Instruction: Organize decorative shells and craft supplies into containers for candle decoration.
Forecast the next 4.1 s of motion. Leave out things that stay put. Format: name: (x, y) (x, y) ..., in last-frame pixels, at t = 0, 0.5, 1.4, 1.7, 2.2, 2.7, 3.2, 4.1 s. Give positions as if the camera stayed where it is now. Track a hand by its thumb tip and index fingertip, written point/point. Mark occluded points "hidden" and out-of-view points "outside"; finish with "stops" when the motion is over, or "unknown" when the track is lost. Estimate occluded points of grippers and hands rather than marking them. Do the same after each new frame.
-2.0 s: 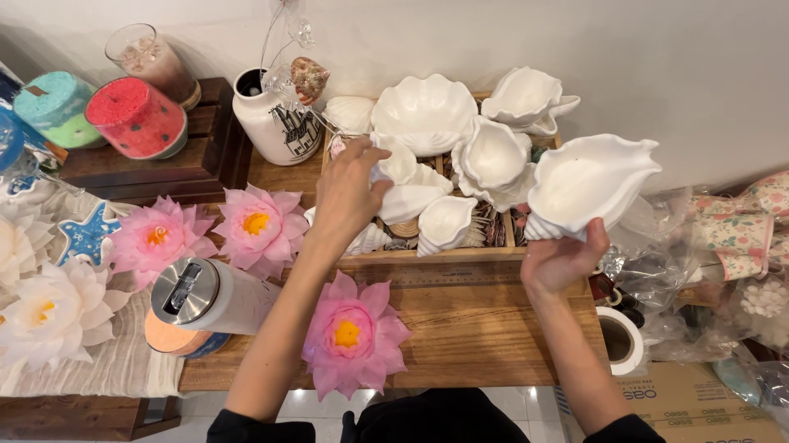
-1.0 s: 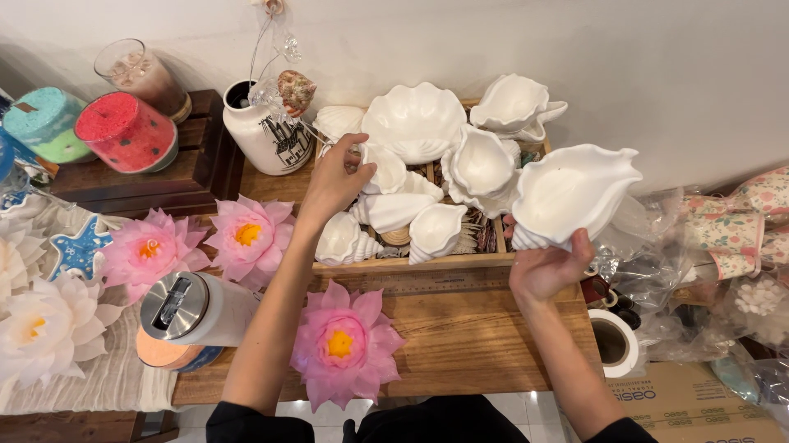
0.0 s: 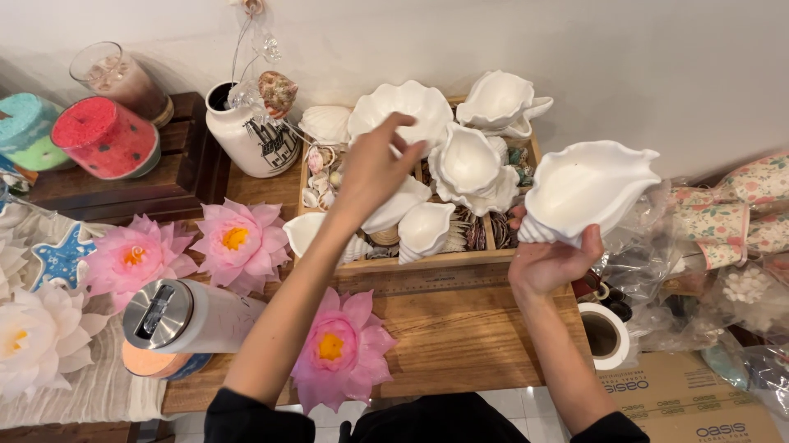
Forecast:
large white conch dish: (587, 191) (588, 188) (577, 188) (579, 187) (656, 188) (608, 174) (576, 196) (576, 198)
round white conch dish: (467, 158) (450, 131) (376, 109) (370, 103) (497, 196) (491, 197) (484, 175) (496, 180)
left hand: (425, 146)/(414, 124) (424, 121)/(418, 100) (357, 103)/(349, 102) (351, 102)/(343, 99) (464, 198)/(449, 182) (468, 214)/(451, 205) (463, 187)/(440, 179) (472, 183)/(464, 165)
right hand: (597, 227)/(572, 184) (600, 222)/(576, 180) (588, 223)/(564, 183) (588, 222)/(564, 180) (663, 226)/(639, 181) (644, 196)/(601, 139) (630, 219)/(553, 168) (615, 221)/(554, 157)

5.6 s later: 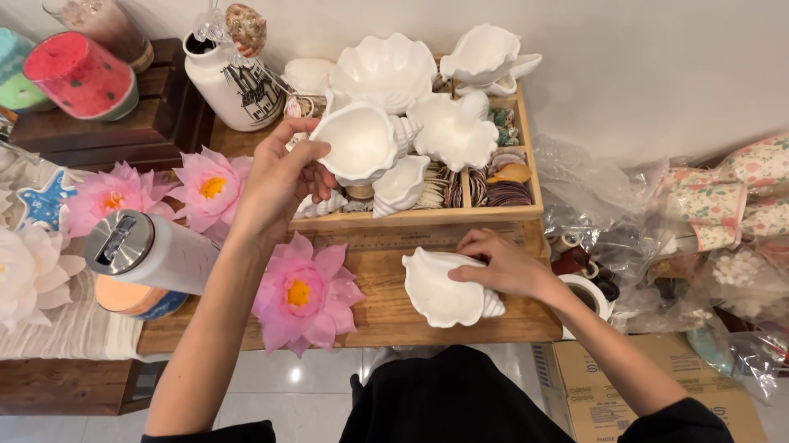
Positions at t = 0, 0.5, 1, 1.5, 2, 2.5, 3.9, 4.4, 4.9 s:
round white conch dish: (361, 141) (344, 137) (334, 142) (307, 95) (297, 78) (324, 89) (314, 89) (340, 84) (433, 139)
large white spiral conch dish: (481, 54) (481, 54) (480, 62) (521, 36) (539, 107) (568, 289) (529, 281) stops
white starfish dish: (509, 75) (509, 75) (509, 75) (509, 75) (509, 75) (509, 75) (509, 75) (508, 25) (597, 140)
left hand: (323, 146)/(326, 129) (308, 139)/(309, 123) (298, 149)/(300, 132) (281, 118)/(284, 107) (274, 99)/(277, 101) (292, 104)/(292, 107) (280, 106)/(285, 98) (302, 97)/(309, 88) (390, 135)/(398, 121)
right hand: (454, 278)/(457, 269) (536, 106)/(524, 100) (506, 59)/(501, 73) (547, 56)/(539, 42) (573, 120)/(560, 105) (580, 269)/(556, 254) (563, 90)/(554, 95) (546, 34)/(539, 46) (650, 153)/(627, 156)

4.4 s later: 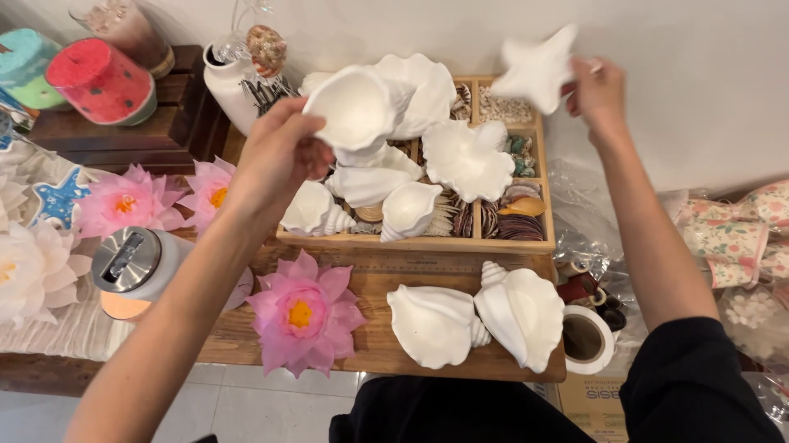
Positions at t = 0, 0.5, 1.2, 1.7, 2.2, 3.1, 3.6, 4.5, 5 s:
round white conch dish: (355, 110) (446, 175) (328, 182) (282, 137) (284, 135) (405, 59) (398, 76) (385, 76) (385, 76)
white starfish dish: (538, 70) (627, 207) (631, 285) (578, 279) (600, 281) (643, 255) (624, 248) (391, 253) (390, 207)
left hand: (315, 119)/(323, 110) (403, 166)/(413, 151) (294, 200)/(298, 181) (245, 143)/(255, 143) (243, 132)/(241, 144) (376, 49)/(379, 56) (375, 61)/(377, 76) (380, 243)/(398, 219) (355, 245)/(380, 223)
right hand: (573, 60)/(565, 71) (675, 195)/(649, 195) (631, 225)/(587, 228) (619, 246)/(590, 251) (625, 253)/(596, 253) (610, 246)/(581, 255) (600, 246)/(574, 254) (490, 218)/(466, 202) (539, 98)/(539, 78)

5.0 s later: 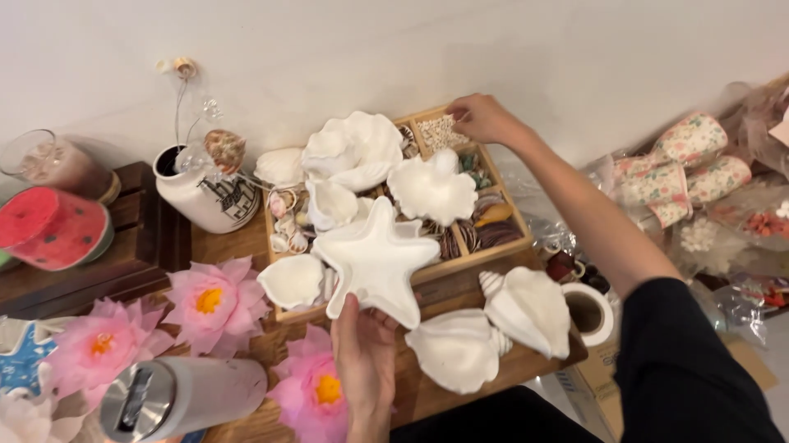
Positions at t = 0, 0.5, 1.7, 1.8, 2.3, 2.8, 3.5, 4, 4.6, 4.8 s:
white starfish dish: (375, 260) (412, 228) (389, 212) (387, 213) (392, 208) (404, 209) (398, 228) (397, 228) (352, 227) (357, 229)
ruffled white shell dish with knob: (433, 187) (433, 187) (433, 187) (433, 187) (433, 187) (433, 187) (433, 187) (433, 187) (422, 183) (440, 160)
handful of tiny white shells: hidden hidden hidden hidden (432, 124) hidden hidden (399, 212) (352, 232) (356, 234)
left hand: (349, 300)/(363, 273) (391, 261)/(386, 233) (364, 240)/(377, 221) (360, 240)/(374, 221) (364, 235)/(380, 215) (379, 236)/(376, 216) (383, 237)/(386, 218) (378, 239)/(383, 218) (329, 255)/(338, 230) (332, 258)/(339, 233)
right hand: (454, 128)/(448, 113) (430, 147)/(426, 128) (417, 128)/(424, 131) (414, 127)/(427, 134) (409, 114)/(423, 129) (393, 122)/(427, 129) (402, 217)/(391, 208) (400, 211)/(385, 202) (427, 184)/(415, 159) (440, 159)/(419, 140)

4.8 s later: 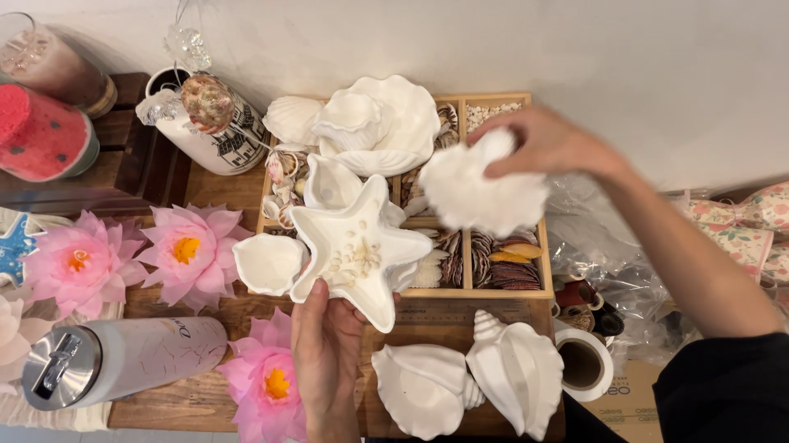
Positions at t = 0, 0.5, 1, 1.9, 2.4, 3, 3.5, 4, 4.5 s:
white starfish dish: (356, 251) (345, 255) (325, 255) (305, 260) (312, 253) (291, 252) (293, 261) (297, 264) (267, 263)
ruffled white shell dish with knob: (483, 186) (504, 114) (498, 114) (490, 106) stops
small white conch dish: (402, 273) (402, 273) (402, 273) (412, 225) (497, 100) (508, 108) stops
small white pointed conch dish: (332, 183) (332, 183) (332, 183) (332, 183) (332, 183) (332, 183) (346, 186) (442, 29) (429, 45)
white ridged conch dish: (341, 230) (341, 230) (341, 230) (341, 230) (341, 230) (341, 230) (340, 228) (409, 69) (401, 98)
handful of tiny white shells: (354, 257) (343, 263) (325, 263) (305, 267) (312, 260) (292, 262) (294, 271) (296, 279) (269, 281)
left hand: (316, 283)/(335, 248) (300, 287)/(328, 255) (282, 294)/(312, 257) (263, 302)/(289, 264) (265, 295)/(294, 257) (251, 300)/(277, 258) (253, 308)/(278, 268) (251, 314)/(278, 270) (226, 318)/(251, 275)
right hand: (485, 182)/(468, 146) (517, 111)/(530, 88) (507, 110)/(518, 83) (434, 210)/(397, 187) (526, 87)/(519, 70) (393, 255)/(361, 192) (372, 262)/(332, 226) (408, 116)/(416, 40) (400, 134)/(399, 69)

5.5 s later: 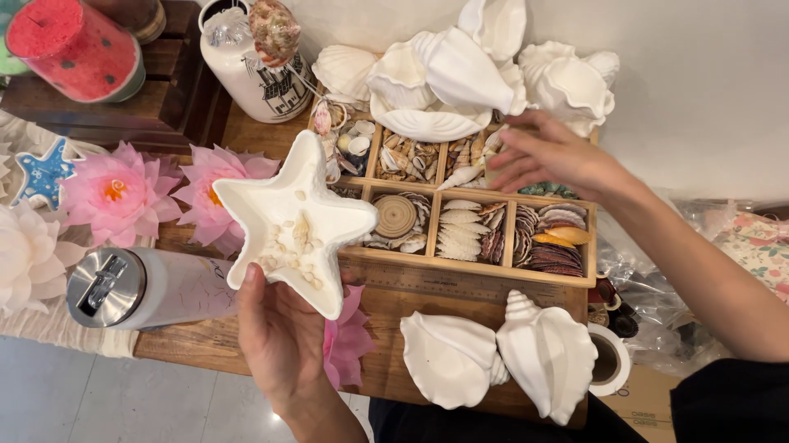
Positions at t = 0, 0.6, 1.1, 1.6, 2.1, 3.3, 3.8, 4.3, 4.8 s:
round white conch dish: (401, 78) (401, 78) (398, 100) (425, 194) (398, 174) (386, 170) (387, 160) hidden hidden
white starfish dish: (293, 224) (297, 227) (302, 226) (311, 226) (319, 230) (335, 227) (339, 219) (346, 216) (367, 204)
small white pointed conch dish: (493, 27) (493, 27) (492, 40) (526, 125) (489, 102) (444, 122) (439, 114) stops
white ridged conch dish: (464, 71) (464, 71) (470, 100) (510, 185) (476, 164) (449, 178) (449, 171) stops
large white scallop bowl: (430, 108) (434, 109) (432, 132) (452, 211) (436, 197) (425, 215) stops
handful of tiny white shells: (295, 245) (297, 246) (300, 244) (310, 241) (317, 244) (330, 240) (334, 232) (337, 226) (358, 215)
left hand: (248, 273)/(281, 231) (252, 275)/(282, 233) (254, 273)/(279, 235) (267, 269)/(297, 232) (274, 270)/(303, 235) (290, 265)/(316, 229) (294, 257)/(319, 223) (298, 247)/(323, 213) (322, 232)/(345, 207)
right hand: (508, 129)/(505, 129) (478, 118)/(467, 124) (492, 136)/(475, 140) (536, 196)/(516, 212) (509, 181)/(489, 188) (481, 200)/(471, 217) (455, 87)/(447, 79) (413, 120)/(387, 97) (407, 119)/(395, 103)

